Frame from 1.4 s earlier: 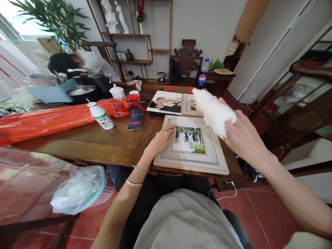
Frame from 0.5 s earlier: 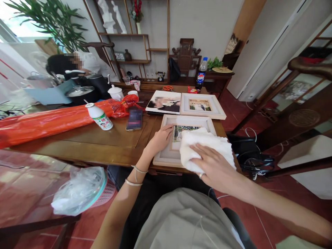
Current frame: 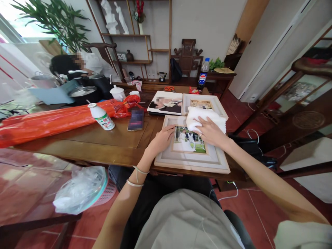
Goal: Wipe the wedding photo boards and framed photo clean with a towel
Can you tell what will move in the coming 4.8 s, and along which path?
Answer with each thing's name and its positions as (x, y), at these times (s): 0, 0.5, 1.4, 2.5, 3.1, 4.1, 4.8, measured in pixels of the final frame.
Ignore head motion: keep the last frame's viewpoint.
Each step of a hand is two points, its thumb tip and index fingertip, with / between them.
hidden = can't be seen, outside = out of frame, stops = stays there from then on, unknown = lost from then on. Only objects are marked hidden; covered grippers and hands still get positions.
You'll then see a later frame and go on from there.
white towel: (206, 121) (205, 150) (201, 157) (197, 149) (198, 155) (204, 126) (199, 125)
right hand: (195, 131)/(194, 130) (191, 166)/(190, 161) (194, 174)/(188, 172) (184, 167)/(180, 162) (182, 169)/(179, 163) (193, 128)/(188, 126) (192, 123)/(188, 122)

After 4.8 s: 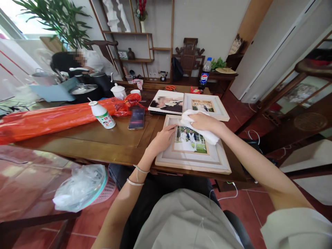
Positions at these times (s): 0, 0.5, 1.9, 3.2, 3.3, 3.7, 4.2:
white towel: (200, 125) (208, 128) (205, 156) (200, 131) (190, 124) (185, 148) (230, 158)
left hand: (173, 133)/(179, 129) (173, 133)/(179, 129) (173, 133)/(178, 129) (171, 132)/(177, 123) (167, 130)/(171, 120) (160, 125)/(158, 119) (173, 131)/(168, 125)
right hand: (194, 123)/(189, 122) (202, 135)/(195, 134) (204, 176)/(189, 167) (189, 134)/(184, 126) (181, 129)/(176, 123) (183, 168)/(173, 162) (252, 180)/(229, 176)

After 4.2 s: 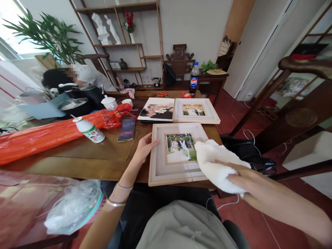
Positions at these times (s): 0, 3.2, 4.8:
white towel: (220, 165) (219, 169) (211, 165)
framed garden wedding photo: (181, 148) (212, 101) (202, 104)
left hand: (161, 140)/(158, 133) (207, 188)/(212, 169) (186, 121)/(186, 120)
right hand: (243, 187)/(219, 185) (237, 116)/(235, 113) (220, 108)/(219, 108)

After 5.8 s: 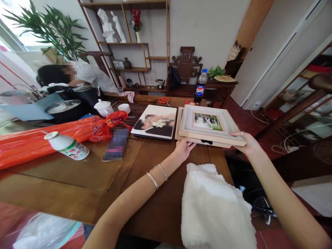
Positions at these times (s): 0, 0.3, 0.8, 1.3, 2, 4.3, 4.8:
framed garden wedding photo: (208, 122) (204, 121) (202, 121) (201, 120) (200, 121) stops
white wedding portrait photo board: (155, 121) (155, 121) (155, 121) (155, 121) (155, 121) (116, 118) (149, 200)
left hand: (191, 138)/(187, 134) (189, 137)/(183, 136) (190, 139)/(186, 135) (192, 139)/(186, 137) (192, 138)/(187, 138) (73, 116)/(82, 113) (123, 145)/(129, 144)
right hand: (229, 134)/(230, 131) (225, 132)/(223, 128) (222, 131)/(221, 128) (220, 130)/(219, 129) (222, 130)/(225, 132) (205, 225)/(194, 195) (196, 201)/(191, 179)

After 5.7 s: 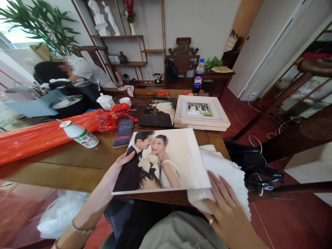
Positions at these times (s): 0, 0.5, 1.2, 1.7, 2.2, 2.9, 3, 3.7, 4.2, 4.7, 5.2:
white towel: (222, 180) (241, 165) (210, 161) (212, 163) (213, 164) (201, 172) (199, 181) (194, 174) (188, 180) (186, 166) (194, 149)
white wedding portrait photo board: (162, 159) (170, 163) (177, 160) stops
left hand: (138, 155)/(141, 151) (148, 154)/(149, 148) (158, 154)/(155, 148) (158, 156)/(154, 144) (160, 158)/(161, 145) (161, 159)/(161, 145) (162, 161)/(161, 144) (155, 155)/(160, 143) stops
right hand: (207, 203)/(202, 203) (248, 193)/(246, 194) (212, 181)/(204, 180) (209, 180)/(202, 177) (216, 172)/(207, 168) (204, 192)/(191, 186) (203, 201)/(190, 196) (200, 195)/(187, 190) (190, 203)/(179, 197) (184, 190)/(176, 187) (185, 162)/(178, 157)

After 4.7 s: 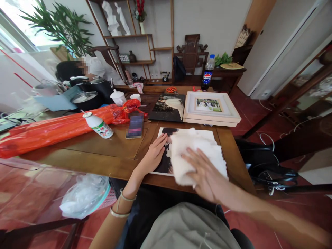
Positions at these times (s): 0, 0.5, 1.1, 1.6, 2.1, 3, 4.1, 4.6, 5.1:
white towel: (197, 156) (204, 140) (193, 144) (198, 154) (180, 133) (206, 145) (197, 148) (191, 171) (193, 158)
right hand: (194, 180)/(185, 177) (194, 154)/(187, 149) (173, 156)/(173, 151) (194, 175)/(184, 167) (172, 134)/(165, 131) (204, 156)/(194, 152) (201, 170)/(189, 165) (197, 196)/(185, 192) (181, 181)/(179, 176)

